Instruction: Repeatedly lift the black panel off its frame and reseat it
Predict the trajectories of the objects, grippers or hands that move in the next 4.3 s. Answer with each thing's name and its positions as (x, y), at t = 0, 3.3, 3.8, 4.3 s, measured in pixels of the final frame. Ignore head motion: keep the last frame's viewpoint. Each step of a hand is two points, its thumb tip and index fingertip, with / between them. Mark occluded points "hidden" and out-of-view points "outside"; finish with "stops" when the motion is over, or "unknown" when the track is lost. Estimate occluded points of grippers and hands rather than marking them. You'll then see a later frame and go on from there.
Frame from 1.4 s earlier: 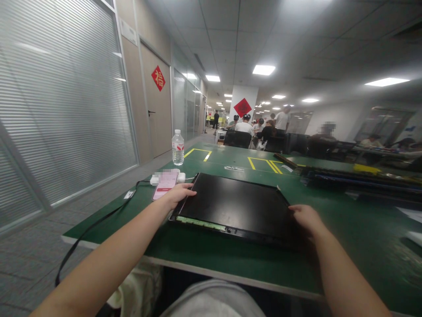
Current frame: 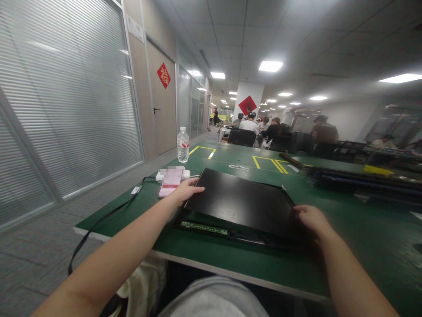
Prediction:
thin black rectangular panel: (242, 200) (307, 195) (306, 195) hidden
left hand: (207, 190)/(205, 180) (192, 196)/(204, 190) (194, 195)/(204, 191) (196, 197)/(205, 192)
right hand: (300, 216)/(292, 210) (335, 204)/(341, 203) (323, 209)/(331, 206) unknown

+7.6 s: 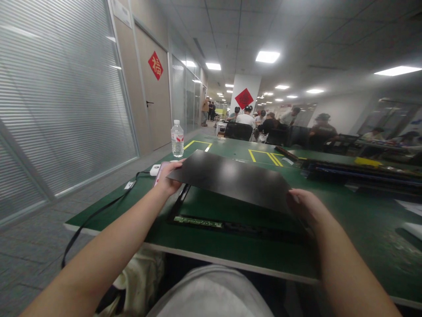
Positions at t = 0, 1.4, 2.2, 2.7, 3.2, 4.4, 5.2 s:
thin black rectangular panel: (235, 179) (233, 186) (235, 190) stops
left hand: (183, 165)/(190, 159) (191, 176)/(189, 170) (194, 181)/(191, 175) (199, 184)/(191, 177) (199, 185)/(195, 177) (199, 186)/(196, 179) (198, 179)/(195, 175)
right hand: (286, 195)/(281, 193) (290, 196)/(289, 197) stops

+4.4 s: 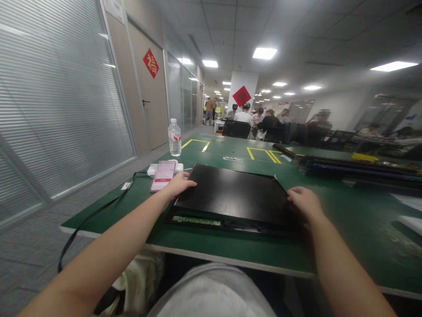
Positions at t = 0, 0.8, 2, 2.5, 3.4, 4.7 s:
left hand: (198, 185)/(194, 178) (197, 178)/(193, 174) (194, 188)/(191, 186) (194, 189)/(192, 186) (198, 197)/(199, 183) (191, 218)/(210, 192)

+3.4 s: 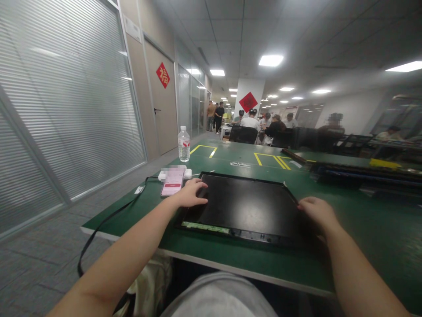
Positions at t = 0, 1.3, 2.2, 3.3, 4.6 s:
left hand: (206, 202)/(207, 189) (199, 224)/(218, 198) (196, 195)/(202, 192) (192, 190)/(200, 186) (204, 182)/(200, 176)

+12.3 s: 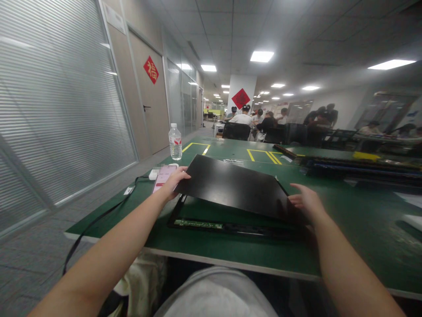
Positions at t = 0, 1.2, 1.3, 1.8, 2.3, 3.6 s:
thin black rectangular panel: (233, 183) (235, 187) (236, 188) (236, 189) (236, 192) (238, 193)
left hand: (190, 178)/(191, 170) (193, 181)/(194, 176) (193, 182)/(194, 176) (192, 182)/(195, 179) (198, 183)/(196, 182) (198, 184)/(196, 179)
right hand: (295, 187)/(290, 185) (297, 191)/(289, 191) (297, 191)/(290, 191) (294, 191)/(290, 192) (293, 194)/(290, 193) (290, 195)/(288, 195)

